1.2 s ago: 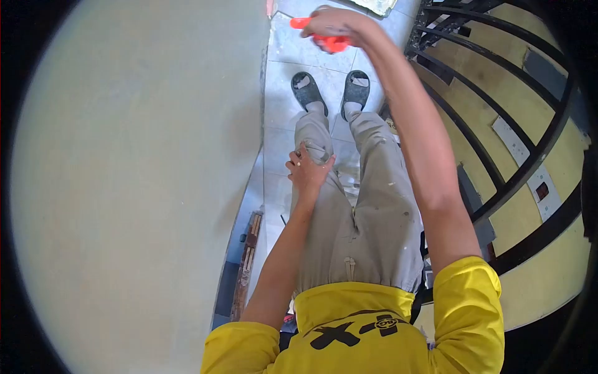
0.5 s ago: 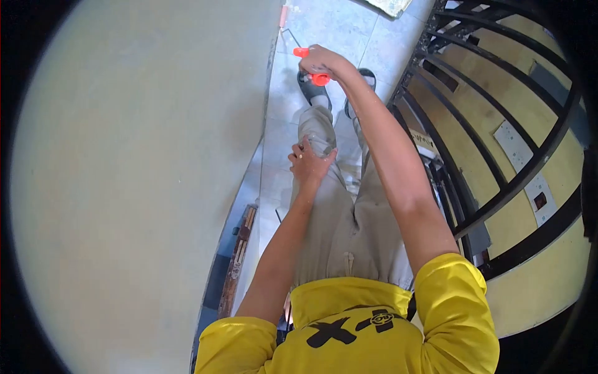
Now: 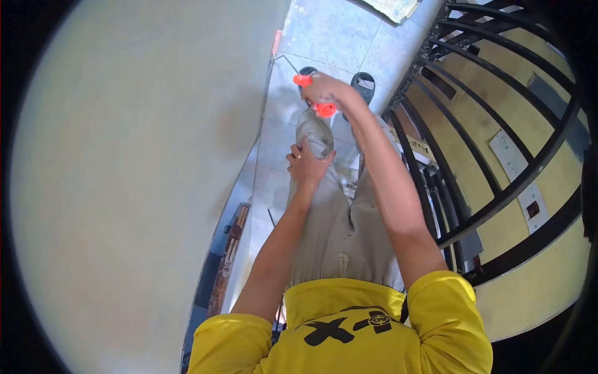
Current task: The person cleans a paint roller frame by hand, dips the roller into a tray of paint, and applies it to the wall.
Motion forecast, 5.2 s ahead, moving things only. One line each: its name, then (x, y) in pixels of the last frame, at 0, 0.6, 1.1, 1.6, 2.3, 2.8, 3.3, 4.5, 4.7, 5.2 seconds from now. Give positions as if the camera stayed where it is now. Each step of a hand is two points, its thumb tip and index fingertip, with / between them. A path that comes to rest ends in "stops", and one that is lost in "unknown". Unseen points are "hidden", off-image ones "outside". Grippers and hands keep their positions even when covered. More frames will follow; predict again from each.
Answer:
small paint roller with orange handle: (301, 79) (291, 95) (285, 112) (289, 108) (284, 129) (286, 129) (286, 150) (284, 167) (285, 167) (285, 146)
left hand: (332, 155)/(303, 139) (332, 157)/(303, 141) (330, 163)/(306, 149) (326, 164)/(305, 147) (321, 163)/(305, 149) (318, 163)/(304, 153) (314, 181)/(299, 165) (316, 203)/(304, 191) stops
right hand: (306, 92)/(307, 97) (296, 108)/(300, 111) (292, 132)/(291, 129) (292, 134)/(292, 124) (289, 149)/(289, 146) (289, 153)/(289, 147) (290, 165)/(290, 156) (289, 180)/(289, 177) (288, 175)/(289, 171) (289, 165)/(290, 161)

